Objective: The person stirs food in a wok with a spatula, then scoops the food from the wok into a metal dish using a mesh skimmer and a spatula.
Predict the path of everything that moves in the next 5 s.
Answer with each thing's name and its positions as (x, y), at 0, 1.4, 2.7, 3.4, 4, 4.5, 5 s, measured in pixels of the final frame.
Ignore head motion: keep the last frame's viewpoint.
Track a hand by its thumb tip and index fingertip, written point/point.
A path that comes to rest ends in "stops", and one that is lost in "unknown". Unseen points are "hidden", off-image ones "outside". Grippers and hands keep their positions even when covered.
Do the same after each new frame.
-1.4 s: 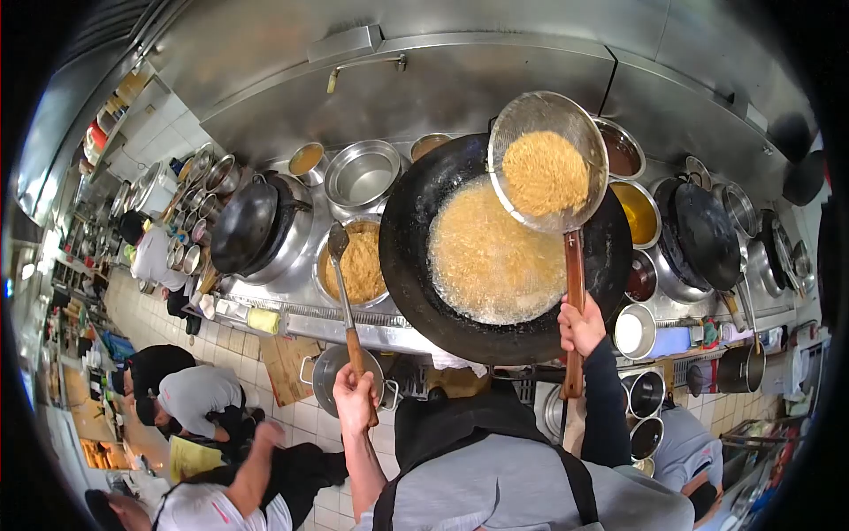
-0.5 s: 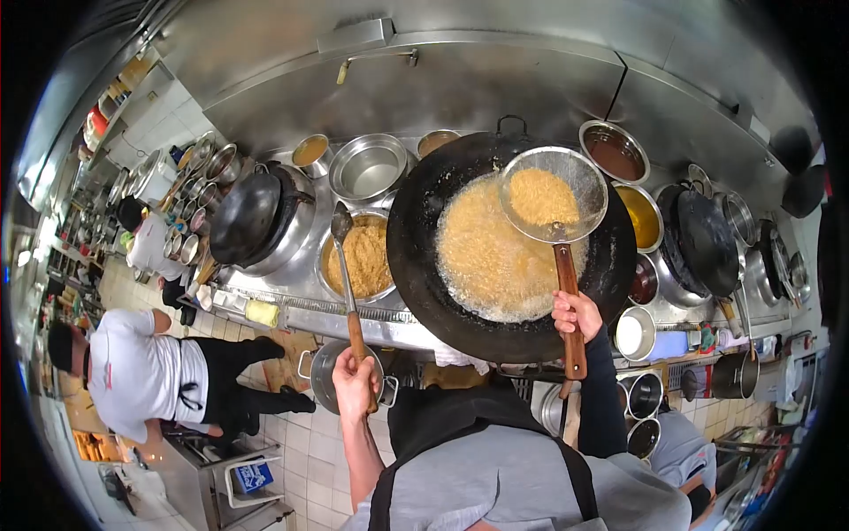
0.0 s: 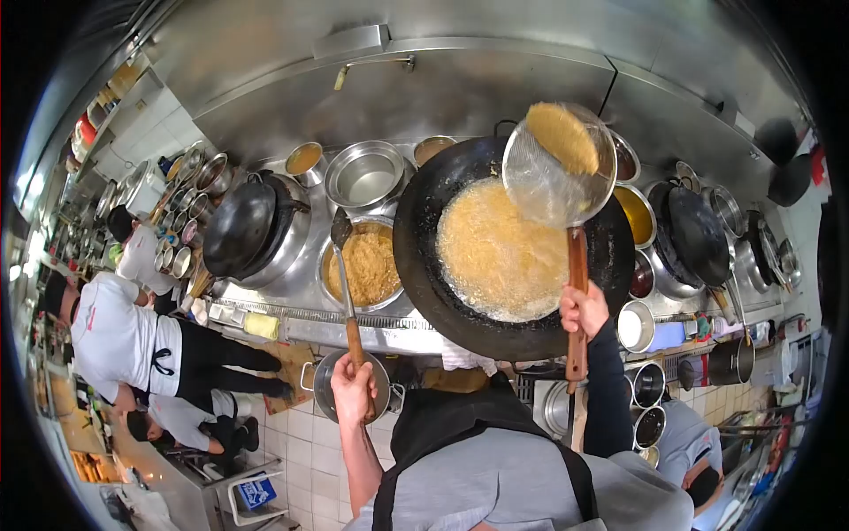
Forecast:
mesh skimmer with wooden handle: (561, 181) (335, 247) (578, 235) (488, 238) (511, 210) (535, 217) (537, 206)
long metal spatula with wooden handle: (349, 308) (300, 322) (328, 306) (349, 310) stops
left hand: (369, 364)/(361, 354) (316, 369)/(309, 357) (348, 354)/(340, 347) (374, 358)/(364, 351) stops
right hand: (568, 289)/(567, 284) (386, 337)/(396, 327) (603, 304)/(602, 301) (527, 305)/(520, 307) (535, 283)/(529, 285) (541, 278)/(536, 281) (541, 268)/(541, 274)

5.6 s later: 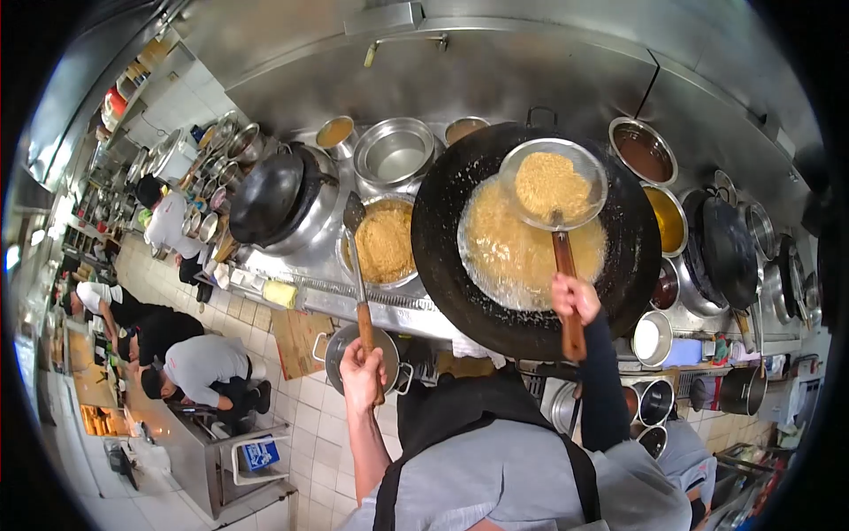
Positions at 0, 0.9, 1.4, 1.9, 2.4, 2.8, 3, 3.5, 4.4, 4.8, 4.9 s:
mesh skimmer with wooden handle: (554, 198) (565, 202) (570, 211) (554, 213) (550, 215) (548, 212) (544, 214) (573, 171) (571, 169) (529, 201) (522, 200)
long metal spatula with wooden handle: (361, 293) (366, 297) (366, 299) (364, 301) (363, 303) (360, 302) (361, 300) (365, 293) (352, 292) (337, 298) (334, 298)
left hand: (380, 350)/(370, 340) (384, 353)/(373, 342) (385, 355)/(376, 344) (384, 356)/(374, 346) (386, 360)/(376, 348) (382, 357)/(373, 345) (383, 356)/(374, 344) (384, 349)/(376, 339) (364, 348)/(359, 338) (345, 352)/(341, 339) (344, 352)/(340, 339)
right hand: (564, 273)/(557, 276) (570, 283)/(566, 289) (581, 292)/(578, 296) (580, 296)/(577, 302) (556, 293)/(551, 296) (568, 291)/(562, 293) (558, 287)/(551, 288) (577, 283)/(578, 278) (571, 288)/(565, 284) (534, 303)/(524, 300) (527, 308)/(517, 305)

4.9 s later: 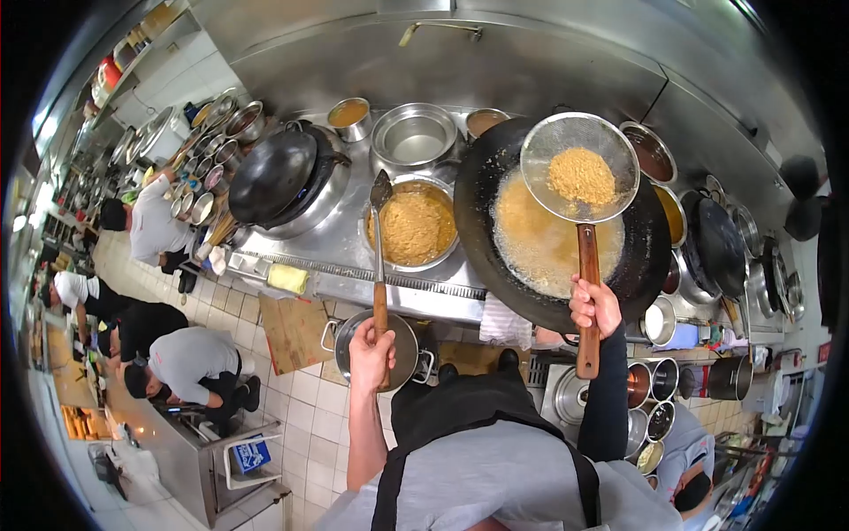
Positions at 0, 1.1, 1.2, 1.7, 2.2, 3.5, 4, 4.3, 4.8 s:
mesh skimmer with wooden handle: (581, 182) (405, 168) (400, 192) (558, 161) (628, 224) (574, 191) (586, 190) (579, 187) (575, 180)
long metal spatula with wooden handle: (379, 275) (367, 271) (365, 270) (368, 278) (399, 260) (415, 271) (421, 262) (415, 273) (411, 283)
left hand: (392, 333)/(383, 321) (382, 323)/(373, 312) (380, 321)/(371, 310) (377, 329)/(369, 317) (408, 315)/(401, 307) (435, 328)/(423, 319) (439, 321)/(426, 309) (438, 327)/(423, 315) (436, 335)/(423, 322)
right hand: (585, 279)/(575, 277) (442, 289)/(455, 268) (443, 290)/(453, 269) (596, 263)/(598, 254) (658, 298)/(657, 291) (581, 265)/(579, 267) (584, 252)/(584, 260) (584, 254)/(586, 264) (596, 254)/(590, 259)

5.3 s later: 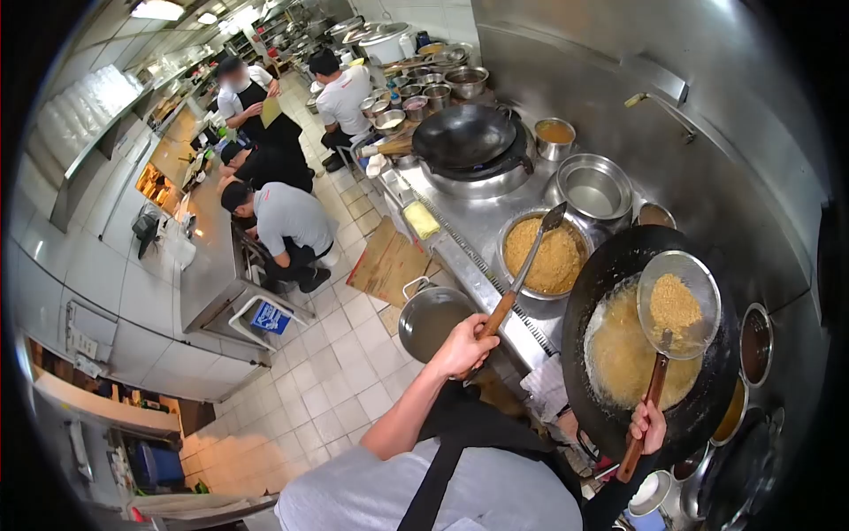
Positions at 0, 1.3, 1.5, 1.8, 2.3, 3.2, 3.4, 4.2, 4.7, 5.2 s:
mesh skimmer with wooden handle: (675, 317) (634, 246) (579, 223) (570, 218) (665, 263) (664, 340) (655, 329) (670, 334) (687, 333) (691, 325)
long metal spatula with wooden handle: (515, 288) (494, 271) (492, 265) (486, 267) (491, 265) (518, 279) stops
left hand: (498, 341)/(495, 325) (473, 317)/(474, 305) (473, 311)/(474, 299) (467, 309)/(468, 297) (465, 309)/(466, 296) (496, 326)/(494, 318) (494, 330)/(490, 319) (490, 331)/(488, 320) (497, 330)/(494, 316) (496, 331)/(492, 314)
right hand: (654, 397)/(648, 400) (580, 357)/(588, 352) (547, 332)/(565, 322) (534, 326)/(563, 313) (617, 363)/(618, 363) (633, 410)/(633, 407) (628, 399)/(625, 397) (632, 389)/(628, 387) (644, 382)/(640, 383) (655, 375)/(650, 374)

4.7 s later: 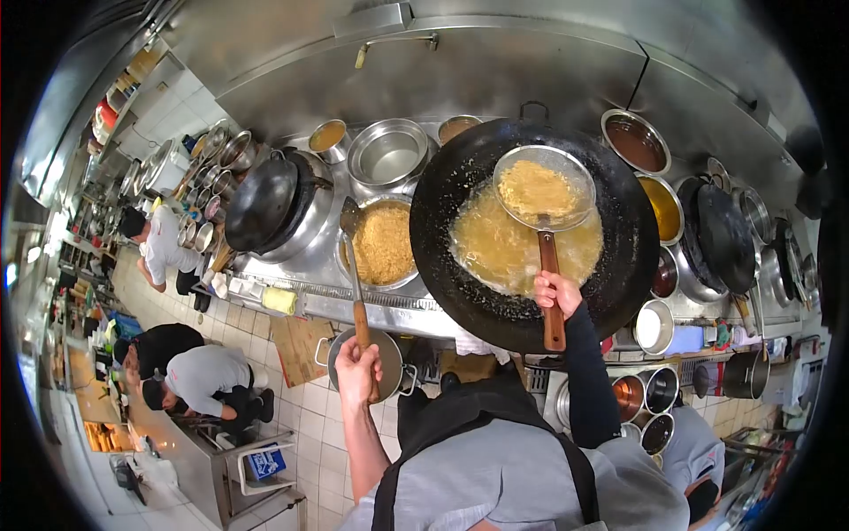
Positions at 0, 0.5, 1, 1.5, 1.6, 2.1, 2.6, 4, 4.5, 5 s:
mesh skimmer with wooden handle: (545, 200) (543, 191) (528, 199) (535, 197) (517, 201) (503, 214) (418, 192) (592, 189) (521, 210) (511, 195)
long metal spatula with wooden handle: (358, 296) (354, 297) (355, 297) (350, 298) (347, 299) (332, 307) (323, 312) (344, 292) (356, 292) (358, 295)
left hand: (375, 349)/(366, 339) (374, 350)/(364, 339) (372, 348)/(363, 338) (364, 350)/(356, 340) (361, 350)/(355, 338) (345, 359)/(340, 347) (336, 363)/(331, 350) (353, 343)/(348, 332) (373, 346)/(366, 335) (375, 350)/(367, 341)
right hand: (544, 271)/(541, 276) (548, 258)/(543, 262) (563, 276)/(554, 280) (542, 272)/(536, 275) (553, 283)/(544, 284) (522, 290)/(514, 291) (451, 308)/(453, 299) (611, 268)/(614, 264) (547, 278)/(543, 279) (554, 271)/(545, 273)

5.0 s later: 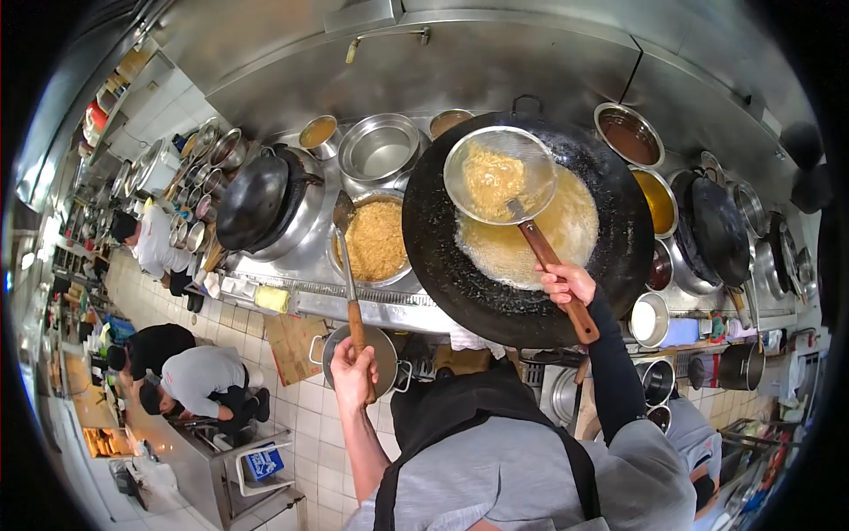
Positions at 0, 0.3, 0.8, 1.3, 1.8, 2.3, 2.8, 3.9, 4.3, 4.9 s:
mesh skimmer with wooden handle: (505, 189) (590, 171) (588, 232) (510, 250) (497, 215) (520, 194) (537, 181) (528, 204) (483, 215) (394, 169)
long metal spatula with wooden handle: (352, 292) (350, 293) (351, 285) (345, 292) (347, 298) (348, 294) (352, 291) (343, 308) (329, 318) (318, 307)
left hand: (370, 348)/(362, 339) (367, 347)/(360, 337) (366, 340)/(359, 330) (362, 346)/(354, 335) (367, 353)/(359, 343) (366, 348)/(357, 337) (369, 348)/(359, 336) (356, 364)/(349, 350) (342, 371)/(335, 356) (333, 358)/(327, 344)
right hand: (549, 264)/(540, 267) (615, 246)/(609, 249) (644, 302)/(643, 299) (570, 318)/(566, 321) (541, 289)/(536, 292) (547, 269)/(546, 275) (539, 258)/(537, 264) (522, 269)/(523, 279) (515, 301)/(507, 303) (438, 307)/(447, 279)

